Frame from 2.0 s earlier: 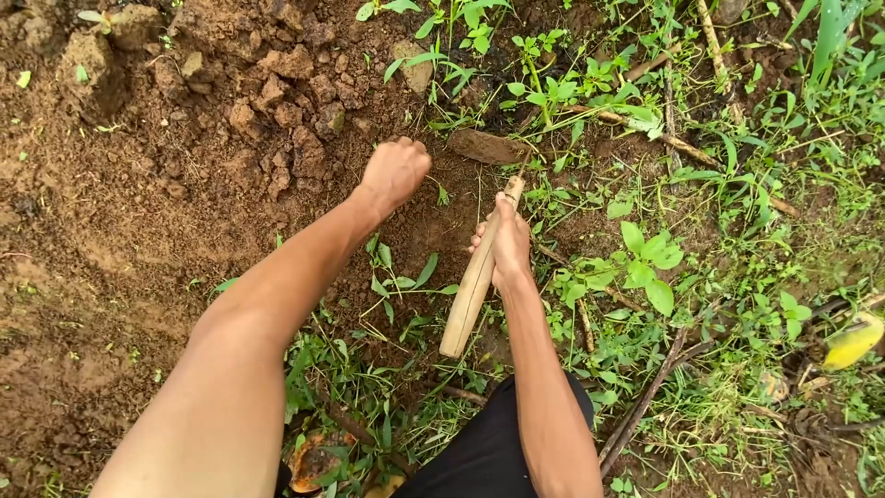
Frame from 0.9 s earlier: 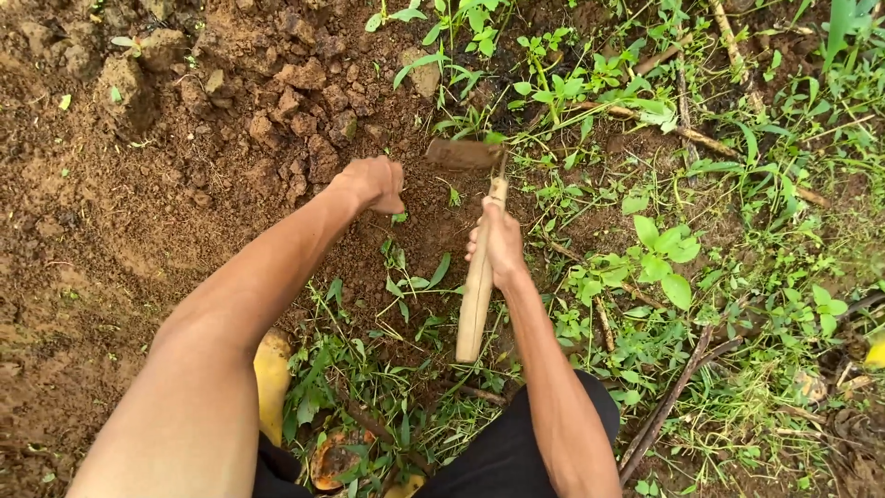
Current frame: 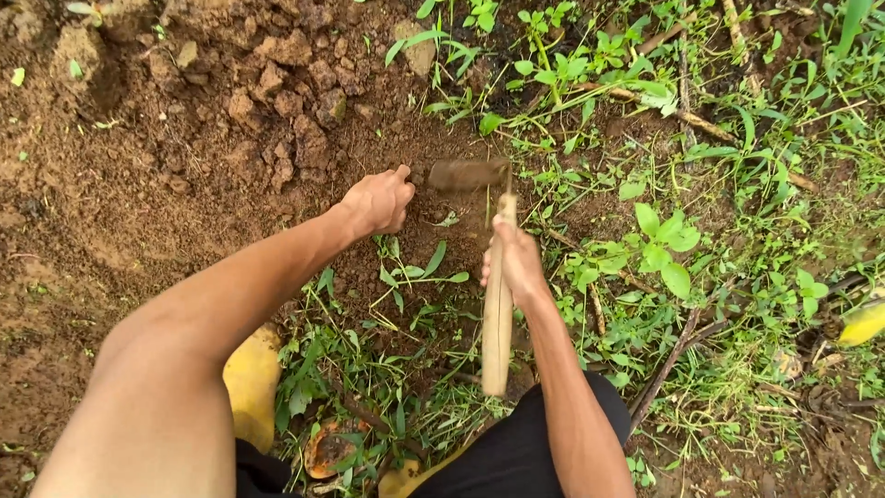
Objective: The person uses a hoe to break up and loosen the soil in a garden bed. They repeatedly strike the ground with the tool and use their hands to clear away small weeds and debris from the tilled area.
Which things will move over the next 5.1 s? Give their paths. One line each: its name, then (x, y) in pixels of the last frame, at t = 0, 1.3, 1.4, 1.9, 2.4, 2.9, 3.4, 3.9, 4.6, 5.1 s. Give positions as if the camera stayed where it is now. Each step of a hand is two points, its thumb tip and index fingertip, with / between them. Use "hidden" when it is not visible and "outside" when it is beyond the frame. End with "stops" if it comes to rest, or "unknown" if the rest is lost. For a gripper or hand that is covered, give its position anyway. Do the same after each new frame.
small hoe with wooden handle: (502, 252) (545, 254) (563, 235) (525, 256) (544, 233) (538, 245) (512, 231) (530, 247) (538, 197) (542, 234)
left hand: (389, 207)/(396, 202) (482, 173)/(491, 163) (482, 174)/(493, 165) (480, 170)/(487, 163) (457, 185)/(473, 172) (462, 213)/(452, 205) (472, 185)/(466, 190) (461, 156)/(461, 168) (482, 254)/(458, 247) (478, 174)/(468, 165)
right hand: (499, 220)/(489, 242) (547, 221)/(533, 240) (569, 209)/(553, 222) (526, 233)/(513, 250) (558, 204)/(536, 216) (545, 217)/(527, 233) (512, 207)/(502, 221) (526, 221)/(519, 234) (546, 167)/(537, 186) (542, 210)/(533, 226)

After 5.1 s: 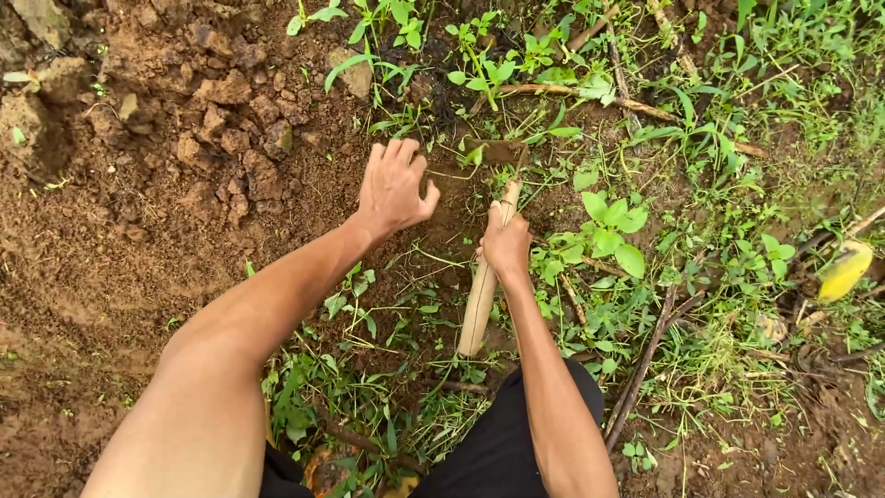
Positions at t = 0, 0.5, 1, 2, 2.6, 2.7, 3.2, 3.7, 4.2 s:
small hoe with wooden handle: (498, 232) (490, 255) (483, 213) (485, 218) (471, 230) (469, 239) (477, 260) (482, 256) (472, 276)
left hand: (426, 183)/(416, 175) (444, 165)/(439, 158) (423, 202)/(427, 204) (413, 201)/(418, 213) (419, 256)/(413, 265) (416, 268)/(409, 269) (431, 181)/(429, 181) (447, 237)/(457, 227) (427, 258)/(422, 264)
right hand: (494, 209)/(489, 226) (481, 236)/(481, 253) (491, 182)/(477, 198) (490, 184)/(476, 200) (473, 203)/(461, 219) (472, 208)/(461, 226) (479, 230)/(467, 247) (495, 224)/(478, 240) (484, 253)/(468, 265)

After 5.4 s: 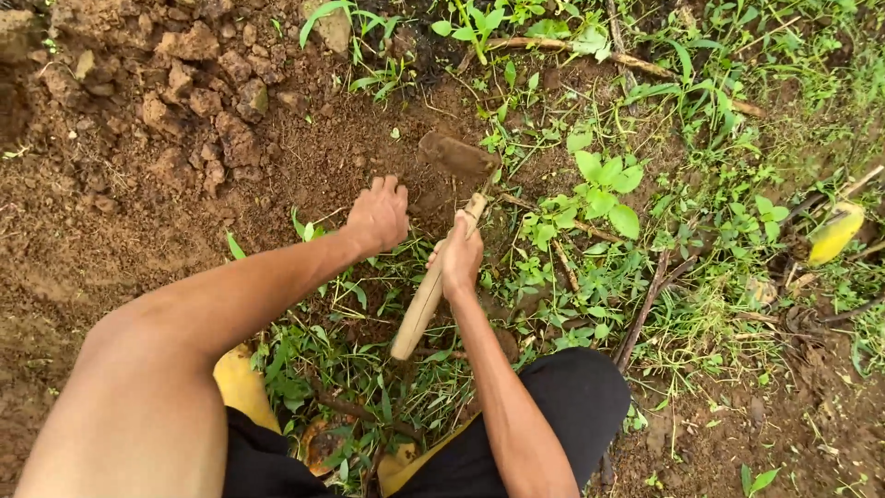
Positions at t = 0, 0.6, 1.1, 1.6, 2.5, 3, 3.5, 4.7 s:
small hoe with wooden handle: (454, 243) (451, 231) (432, 243) (439, 238) (463, 132) (434, 161) (457, 141) (434, 142)
left hand: (397, 215)/(396, 202) (404, 192)/(390, 191) (369, 192)/(353, 182) (417, 149)/(407, 148) (385, 109)/(379, 105) (396, 112)/(378, 106) (379, 112)/(382, 115) (380, 128)/(379, 134)
right hand: (463, 217)/(450, 231) (451, 205)/(443, 218) (426, 221)/(424, 234) (433, 206)/(439, 216) (456, 109)/(455, 116) (424, 137)/(428, 151) (452, 122)/(450, 128) (420, 128)/(427, 129)

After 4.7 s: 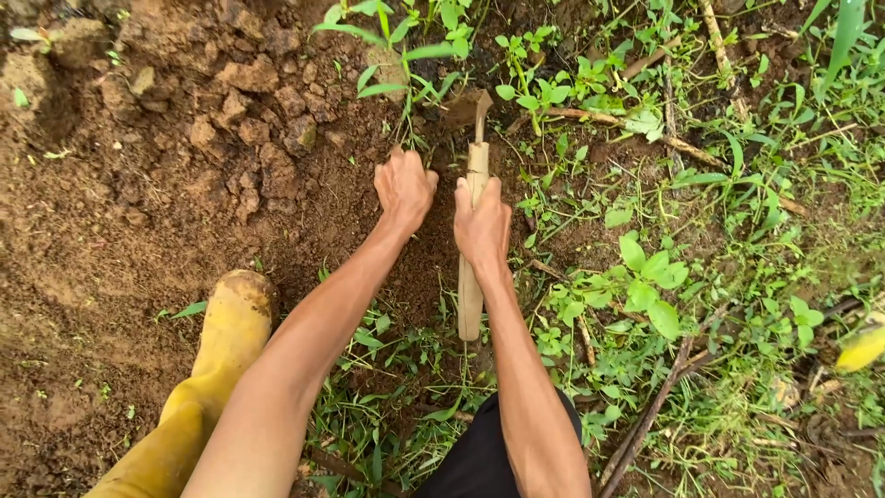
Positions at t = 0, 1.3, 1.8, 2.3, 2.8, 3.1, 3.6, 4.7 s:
small hoe with wooden handle: (476, 208) (462, 198) (466, 206) (459, 216) (496, 197) (452, 191) (446, 178) (442, 190)
grass weed with long narrow leaves: (401, 69) (332, 140) (325, 147) (330, 172) hidden hidden hidden hidden
left hand: (419, 177)/(418, 182) (396, 145)/(406, 152) (392, 144)/(402, 154) (426, 141)/(412, 162) (413, 151)/(406, 153) (400, 147)/(400, 171) (402, 153)/(397, 150) (400, 177)/(405, 170)
right hand: (464, 192)/(470, 192) (453, 177)/(455, 183) (457, 184)/(459, 190) (444, 198)/(451, 201) (489, 173)/(487, 184) (443, 164)/(439, 178) (435, 157)/(435, 166) (431, 169)/(432, 175)

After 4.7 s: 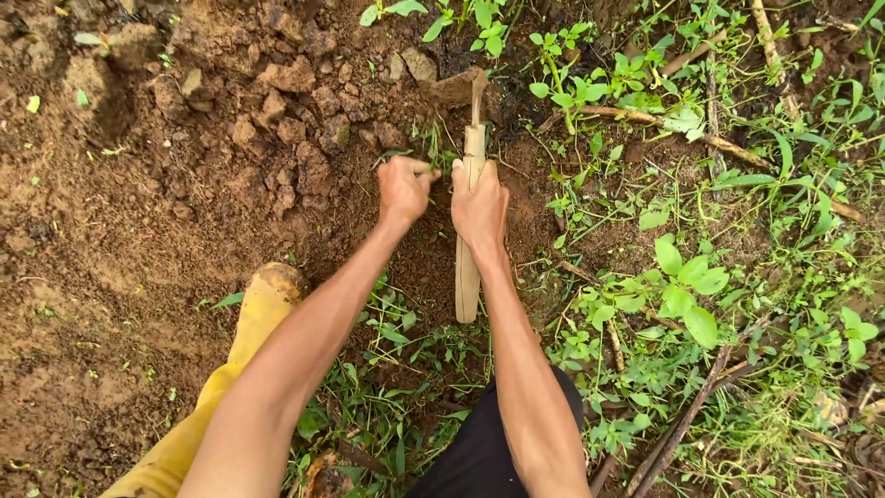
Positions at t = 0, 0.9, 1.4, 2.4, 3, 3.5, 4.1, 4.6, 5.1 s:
small hoe with wooden handle: (472, 191) (480, 239) (473, 237) (493, 228) (496, 219) (485, 259) (477, 277) (514, 226) (505, 242)
left hand: (429, 178)/(434, 171) (418, 228)/(411, 219) (421, 200)/(409, 194) (399, 182)/(394, 167) (388, 91)/(345, 69) (421, 233)/(408, 219) (414, 211)/(410, 196) (443, 222)/(440, 213) (461, 174)/(454, 180)
right hand: (460, 170)/(462, 177) (471, 210)/(468, 227) (464, 207)/(460, 221) (484, 202)/(479, 221) (486, 194)/(479, 204) (466, 230)/(467, 245) (463, 246)/(462, 265) (516, 195)/(504, 209) (502, 213)/(495, 229)

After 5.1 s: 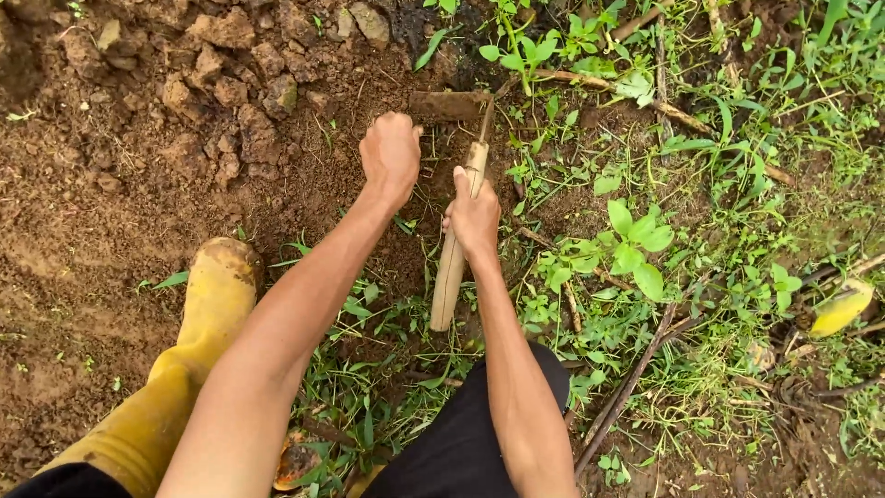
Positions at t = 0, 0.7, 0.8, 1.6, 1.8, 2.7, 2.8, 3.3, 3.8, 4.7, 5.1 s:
small hoe with wooden handle: (465, 202) (484, 173) (484, 176) (455, 268) (493, 236) (524, 179) (511, 187) (467, 200) (423, 326) (428, 262) (447, 212)
left hand: (419, 136)/(412, 142) (399, 162)/(410, 171) (399, 161)/(411, 167) (401, 168)/(390, 150) (403, 187)/(395, 170) (457, 155)/(461, 145) (454, 157)/(458, 152) (409, 202)/(408, 209) (366, 202)/(369, 183) (347, 247)/(341, 230) (355, 233)/(336, 199)
right hand: (460, 172)/(454, 189) (478, 155)/(473, 168) (476, 157)/(473, 171) (452, 237)/(447, 253) (490, 213)/(481, 225) (509, 177)/(524, 165) (503, 175)/(511, 169) (466, 179)/(456, 186) (423, 303)/(411, 313) (425, 240)/(414, 252) (447, 194)/(434, 205)

